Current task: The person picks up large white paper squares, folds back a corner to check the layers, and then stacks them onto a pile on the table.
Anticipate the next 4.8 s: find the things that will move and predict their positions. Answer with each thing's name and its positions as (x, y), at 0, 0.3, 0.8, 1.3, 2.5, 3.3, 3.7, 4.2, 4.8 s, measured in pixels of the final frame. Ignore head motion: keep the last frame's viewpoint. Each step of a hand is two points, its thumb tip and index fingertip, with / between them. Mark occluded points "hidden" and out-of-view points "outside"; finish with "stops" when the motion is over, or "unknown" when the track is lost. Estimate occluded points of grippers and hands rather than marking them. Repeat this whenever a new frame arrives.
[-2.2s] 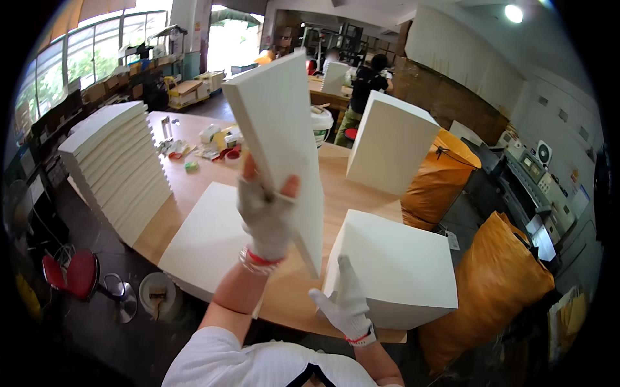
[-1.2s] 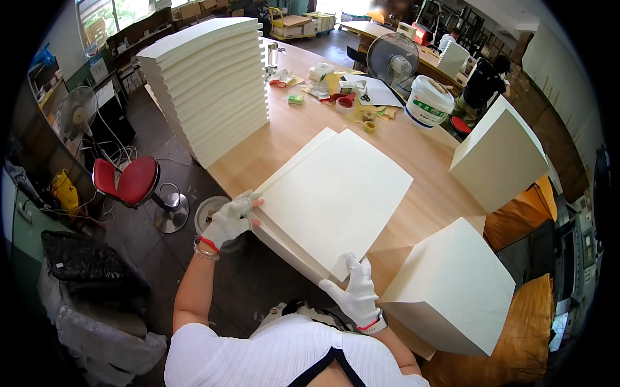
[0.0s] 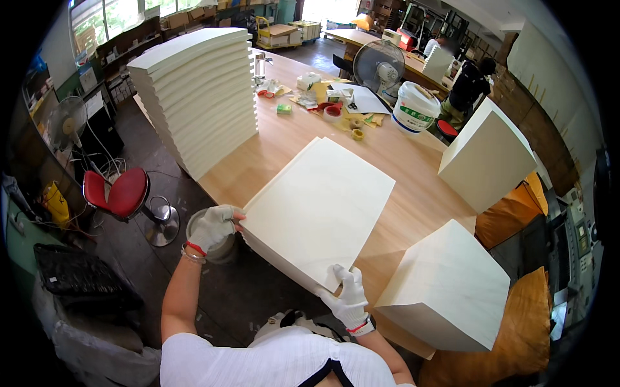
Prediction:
batch of large white paper sheets: (320, 207) (320, 207) (321, 208) (321, 209) (342, 210) stops
batch of large white paper sheets: (453, 279) (453, 279) (453, 279) (453, 279) (430, 256) (445, 273) (431, 265) stops
left hand: (237, 226)/(243, 218) (237, 225)/(243, 218) (242, 224)/(239, 215) (240, 214)/(237, 206) (465, 323)/(467, 321) (472, 330)/(473, 326) (468, 329)/(470, 327) (465, 330)/(474, 320) (466, 329)/(475, 322)
right hand: (317, 290)/(337, 268) (318, 291)/(336, 269) (317, 292)/(335, 270) (331, 297)/(338, 277) (495, 321)/(495, 330) (488, 347)/(491, 347) (499, 324)/(500, 325) (499, 327)/(506, 321) (502, 327)/(509, 324)

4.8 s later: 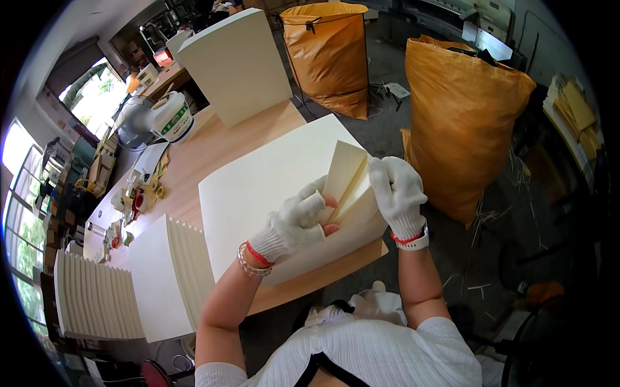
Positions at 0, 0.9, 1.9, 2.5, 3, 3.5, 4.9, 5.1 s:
left hand: (329, 229)/(325, 215) (330, 228)/(341, 208) (336, 226)/(337, 204) (331, 223)/(341, 205) (335, 222)/(340, 200) (331, 221)/(337, 211) (335, 225)/(344, 203) (336, 225)/(342, 202)
right hand: (373, 171)/(374, 161) (369, 172)/(366, 168) (371, 171)/(373, 169) (373, 171)/(372, 166) (371, 172)/(370, 170) (371, 171)/(376, 178) stops

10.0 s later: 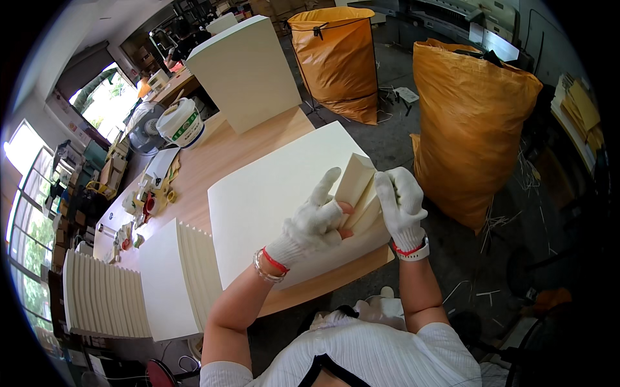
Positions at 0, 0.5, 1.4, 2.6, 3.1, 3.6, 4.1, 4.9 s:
batch of large white paper sheets: (289, 197) (289, 196) (280, 196) (75, 214) (154, 273) (161, 284) (158, 297) (160, 292)
left hand: (344, 233)/(345, 215) (334, 225)/(348, 214) (348, 220)/(359, 193) (106, 272)/(88, 263) (159, 281)/(134, 267) (170, 326)/(161, 314) (165, 336)/(160, 328) (166, 337)/(161, 330)
right hand: (378, 176)/(383, 188) (377, 177)/(385, 187) (361, 220)/(358, 203) (205, 290)/(195, 255) (188, 287)/(184, 272) (207, 324)/(198, 300) (215, 327)/(200, 309) (218, 324)/(204, 309)

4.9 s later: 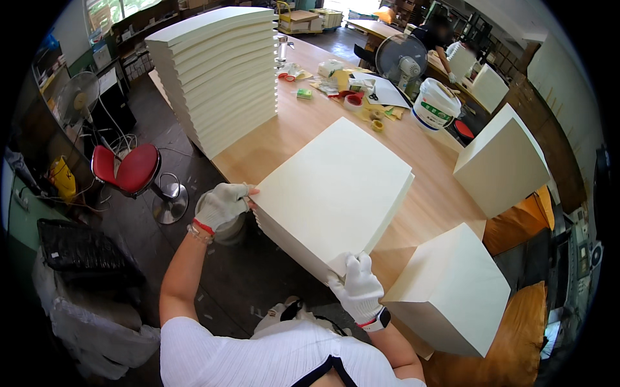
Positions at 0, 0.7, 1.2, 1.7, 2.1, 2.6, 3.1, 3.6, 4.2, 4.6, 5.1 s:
batch of large white paper sheets: (334, 191) (342, 192) (341, 188) (350, 187) stops
left hand: (250, 202)/(255, 191) (315, 234)/(324, 198) (324, 261)/(333, 228) (457, 332)/(470, 324) (468, 329)/(469, 327) (461, 335)/(470, 322) (463, 334)/(480, 329) (465, 336)/(480, 330) (468, 334)/(481, 330) (463, 331)/(476, 330) (462, 329)/(476, 329)
right hand: (333, 275)/(349, 257) (458, 332)/(468, 326) (474, 351)/(478, 348) (491, 342)/(485, 349) (496, 327)/(493, 333) (497, 333)/(500, 330) (500, 332)/(494, 337) (498, 333)/(499, 333) (501, 332)/(493, 340) stops

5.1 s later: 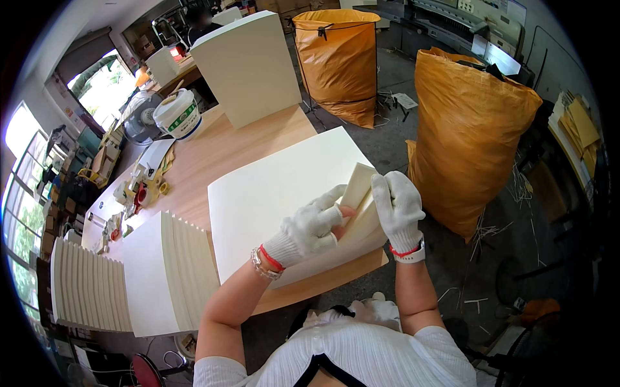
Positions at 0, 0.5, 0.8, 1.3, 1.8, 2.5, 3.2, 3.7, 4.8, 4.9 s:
left hand: (332, 236)/(348, 215) (336, 234)/(344, 220) (337, 232)/(343, 220) (337, 231)/(350, 210) (340, 231)/(349, 209) (333, 230)/(350, 215) (332, 226)/(346, 215) (343, 236)/(333, 226) (340, 235)/(348, 214) (333, 228)/(348, 212)

